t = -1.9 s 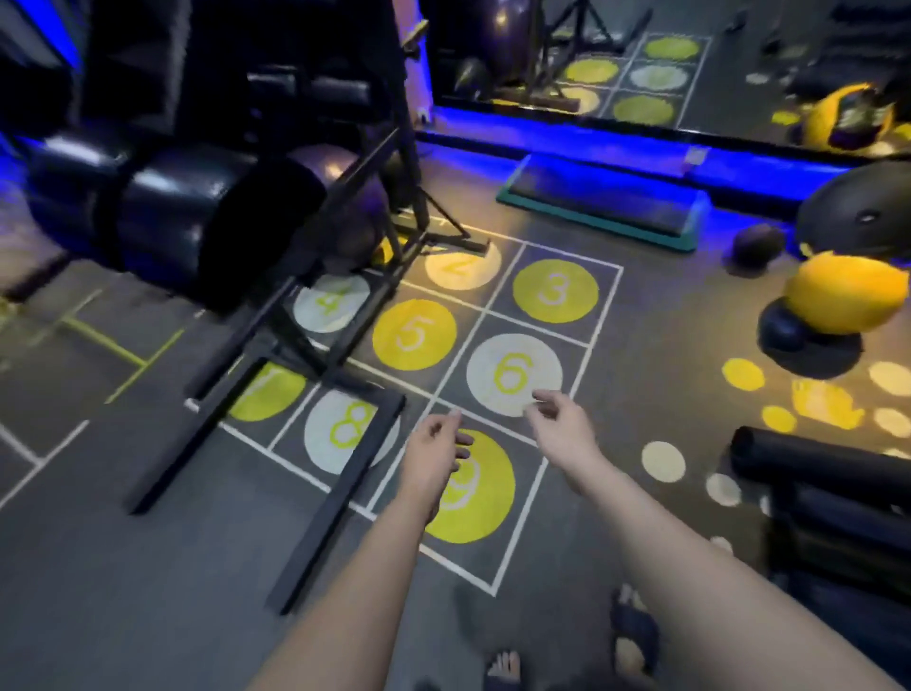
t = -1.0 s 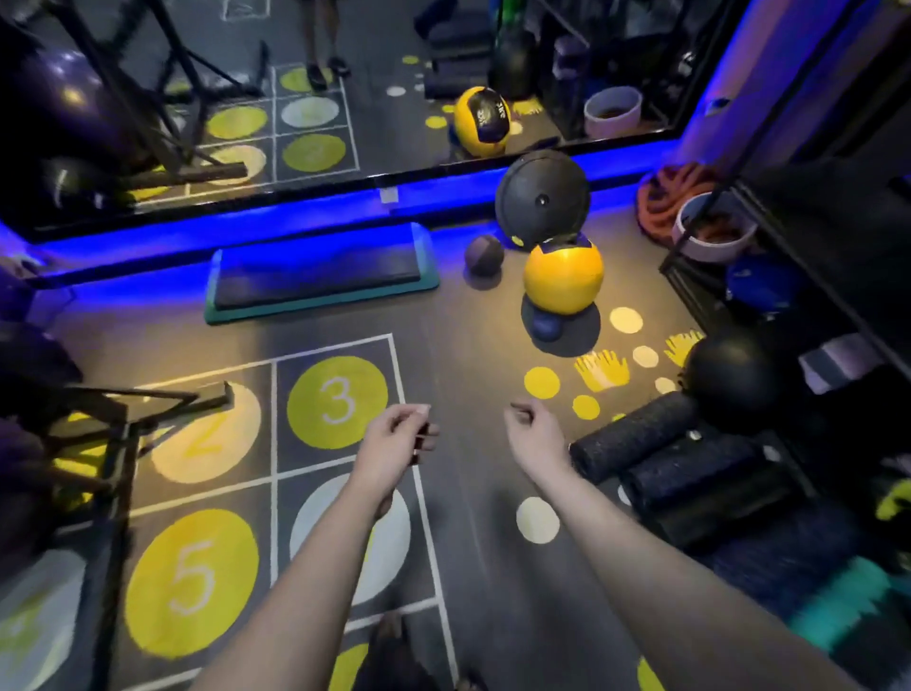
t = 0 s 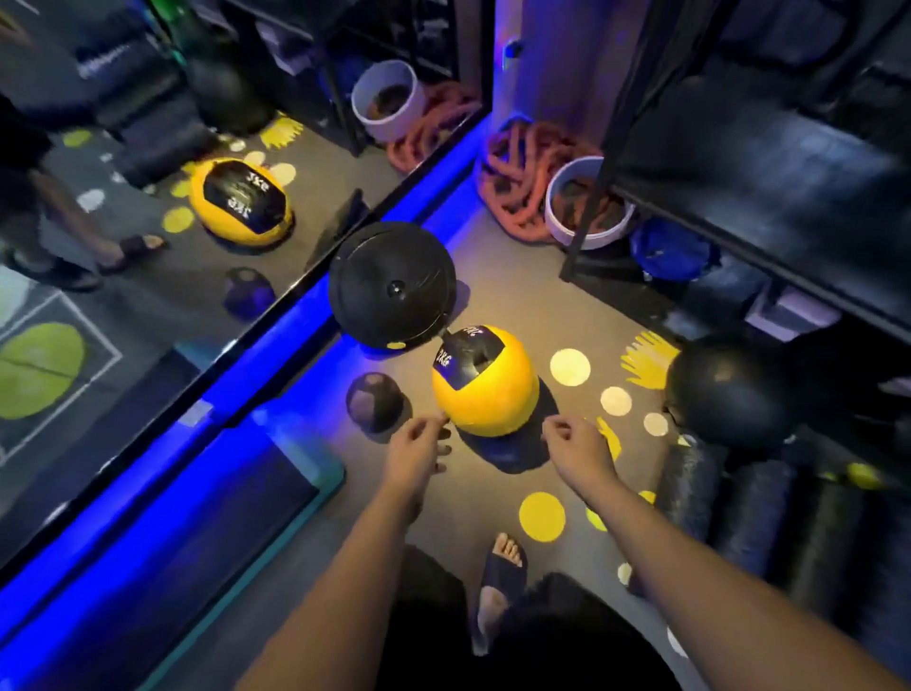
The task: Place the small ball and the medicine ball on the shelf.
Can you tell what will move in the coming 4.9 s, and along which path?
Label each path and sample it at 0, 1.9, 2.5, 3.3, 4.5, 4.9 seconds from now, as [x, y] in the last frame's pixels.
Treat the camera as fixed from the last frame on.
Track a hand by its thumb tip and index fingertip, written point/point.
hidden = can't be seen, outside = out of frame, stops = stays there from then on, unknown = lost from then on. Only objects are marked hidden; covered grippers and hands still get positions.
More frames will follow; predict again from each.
yellow and black 2 kg medicine ball: [485, 379] [625, 338] stops
small blue ball: [502, 445] [502, 445] [504, 437] [576, 415] stops
small black and brown medicine ball: [374, 402] [374, 402] [374, 402] [374, 402] [522, 382] [607, 462]
left hand: [440, 412]/[451, 421] [597, 338]/[602, 327] [500, 407]/[496, 410] [475, 341]/[480, 349] [520, 339]/[512, 346] [610, 431]/[604, 424]
right hand: [545, 425]/[540, 431] [616, 347]/[616, 354] [491, 429]/[526, 436] [503, 384]/[513, 382] [547, 364]/[533, 367] [640, 450]/[633, 458]

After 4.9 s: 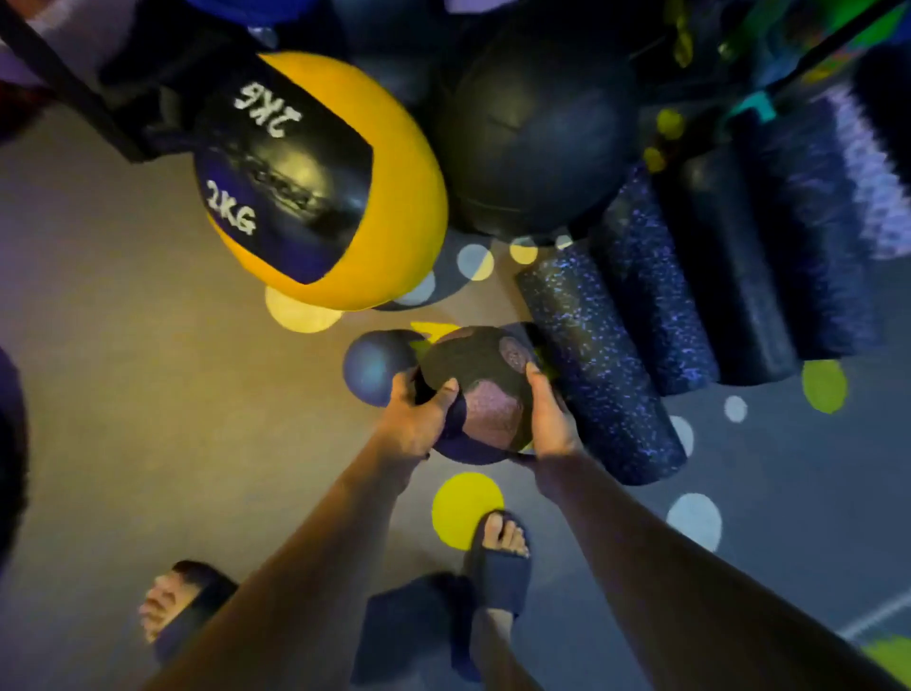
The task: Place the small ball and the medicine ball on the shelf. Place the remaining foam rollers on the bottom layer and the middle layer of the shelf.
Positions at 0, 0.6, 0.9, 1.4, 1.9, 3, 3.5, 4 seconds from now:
left hand: [453, 384]/[430, 373] [627, 395]/[631, 346] unknown
right hand: [520, 364]/[515, 375] [734, 443]/[716, 413] unknown

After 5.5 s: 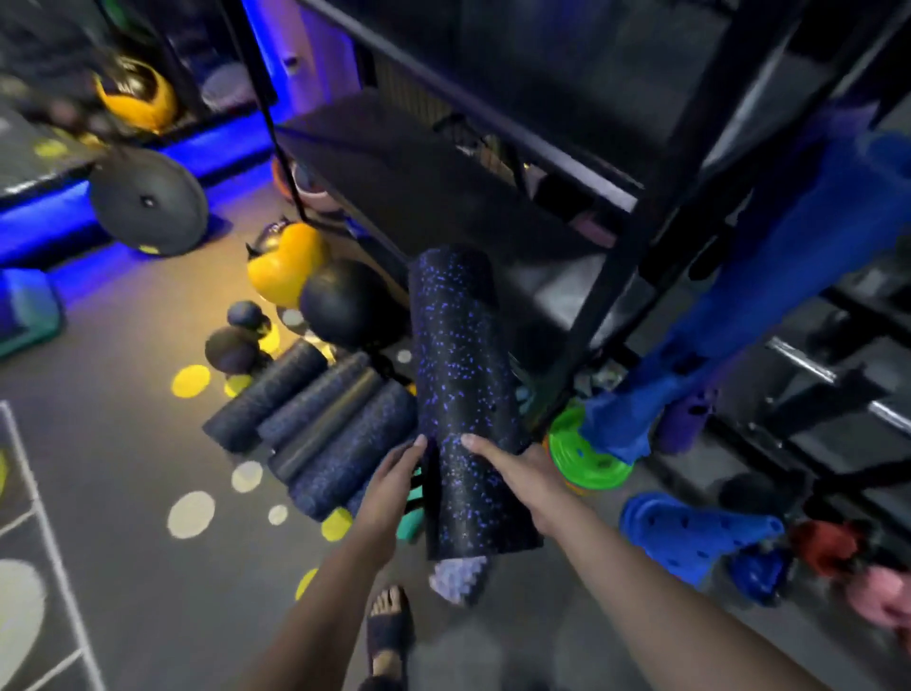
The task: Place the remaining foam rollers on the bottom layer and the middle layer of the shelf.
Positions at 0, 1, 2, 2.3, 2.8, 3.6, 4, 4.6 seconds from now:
black foam roller with blue speckles: [467, 399] [583, 310] [613, 343] stops
black foam roller with blue speckles: [356, 449] [356, 449] [356, 449] [358, 441] [363, 414] [457, 261] [534, 262] [542, 271]
left hand: [429, 441]/[437, 452] [527, 329]/[515, 310] [338, 435]/[333, 430] [343, 427]/[334, 440] [329, 405]/[339, 417] [433, 297]/[422, 265] [512, 291]/[497, 254] [517, 296]/[518, 270]
right hand: [459, 443]/[477, 445] [513, 352]/[528, 346] [379, 455]/[387, 468] [344, 442]/[358, 456] [333, 418]/[374, 433] [454, 279]/[467, 285] [521, 338]/[540, 319] [524, 346]/[537, 325]

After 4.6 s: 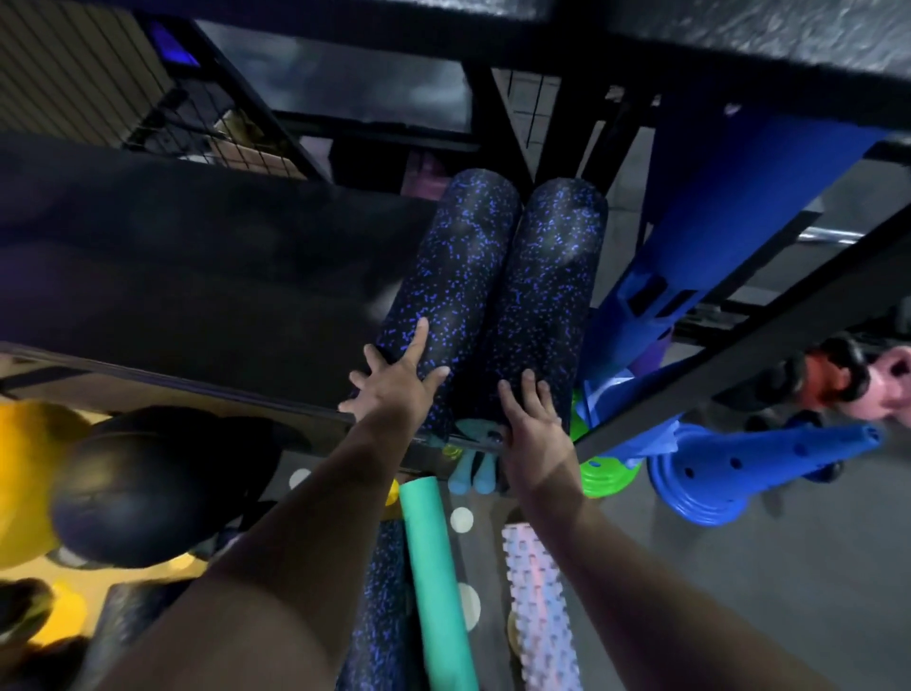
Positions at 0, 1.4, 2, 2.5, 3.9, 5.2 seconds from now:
black foam roller with blue speckles: [448, 292] hidden [327, 257] [327, 257] [329, 289] [307, 292]
smooth black foam roller: hidden [213, 674] [145, 432] [193, 304] [456, 327] [456, 327]
black foam roller with blue speckles: [379, 606] [379, 606] [379, 606] [379, 606] [379, 606] [216, 686]
left hand: [446, 362]/[417, 316] outside [94, 516]/[28, 479] [165, 364]/[57, 318] [256, 431]/[250, 370] outside
right hand: [509, 436]/[504, 387] outside/[233, 686] [121, 477]/[197, 418] [359, 399]/[373, 410] [376, 480]/[389, 415] outside

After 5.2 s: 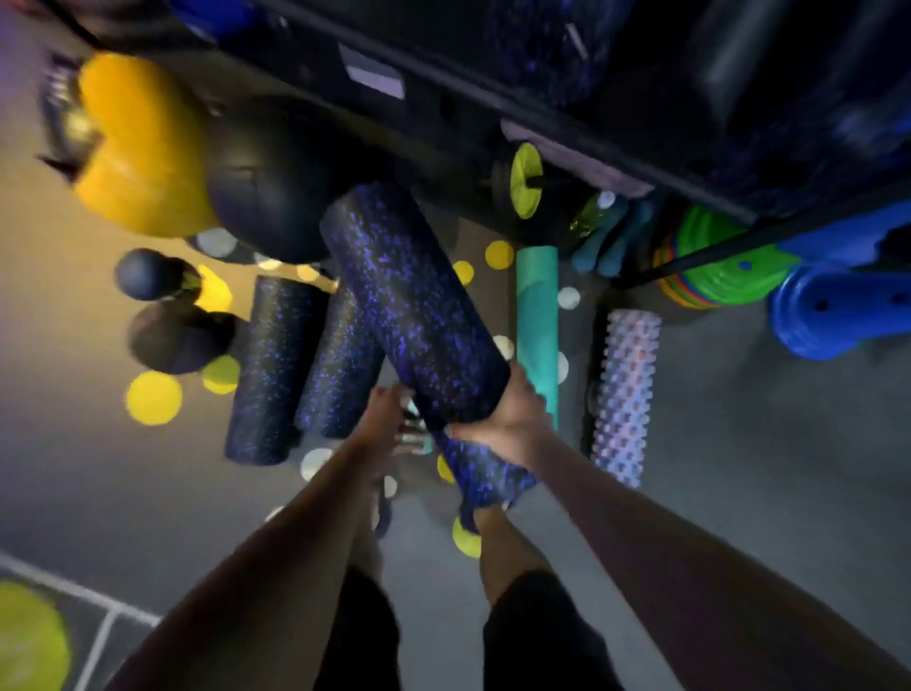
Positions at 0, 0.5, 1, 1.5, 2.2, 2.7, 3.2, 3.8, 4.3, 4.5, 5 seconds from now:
black foam roller with blue speckles: [424, 342] [476, 23] outside outside outside stops
black foam roller with blue speckles: [342, 363] [342, 363] [342, 363] [342, 363] [342, 363] [342, 363] [345, 359] [83, 184] outside outside outside
left hand: [417, 391]/[422, 412] [424, 251]/[409, 196] outside outside [250, 311]/[262, 290] [249, 393]/[254, 376] [300, 380]/[313, 387] outside/[41, 250] outside outside [220, 283]/[232, 273]
right hand: [439, 436]/[497, 369] [497, 224]/[581, 131] outside outside [437, 294]/[445, 297] [344, 428]/[381, 419] [304, 404]/[350, 408] [16, 309]/[176, 294] outside outside/[462, 13] [296, 302]/[302, 311]

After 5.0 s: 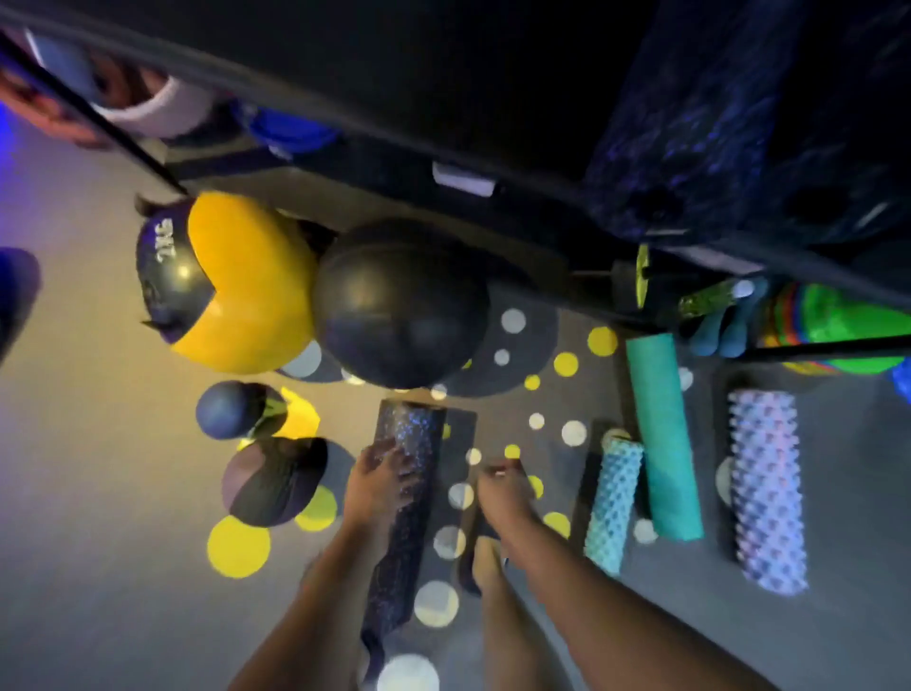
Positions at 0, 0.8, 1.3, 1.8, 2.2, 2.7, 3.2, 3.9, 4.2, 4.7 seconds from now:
black foam roller with blue speckles: [401, 513] [346, 572] outside outside outside outside outside hidden hidden hidden
smooth teal foam roller: [665, 436] [665, 436] [665, 436] [665, 436] [665, 436] [665, 436] [665, 436] [665, 436] [666, 422] [813, 541]
small light blue knobbly roller: [613, 506] [613, 506] [613, 506] [613, 506] [613, 506] [613, 506] [613, 506] [613, 506] [613, 501] [692, 588]
left hand: [390, 464]/[411, 455] [309, 561]/[310, 558] unknown
right hand: [475, 470]/[477, 475] [315, 597]/[392, 536] unknown

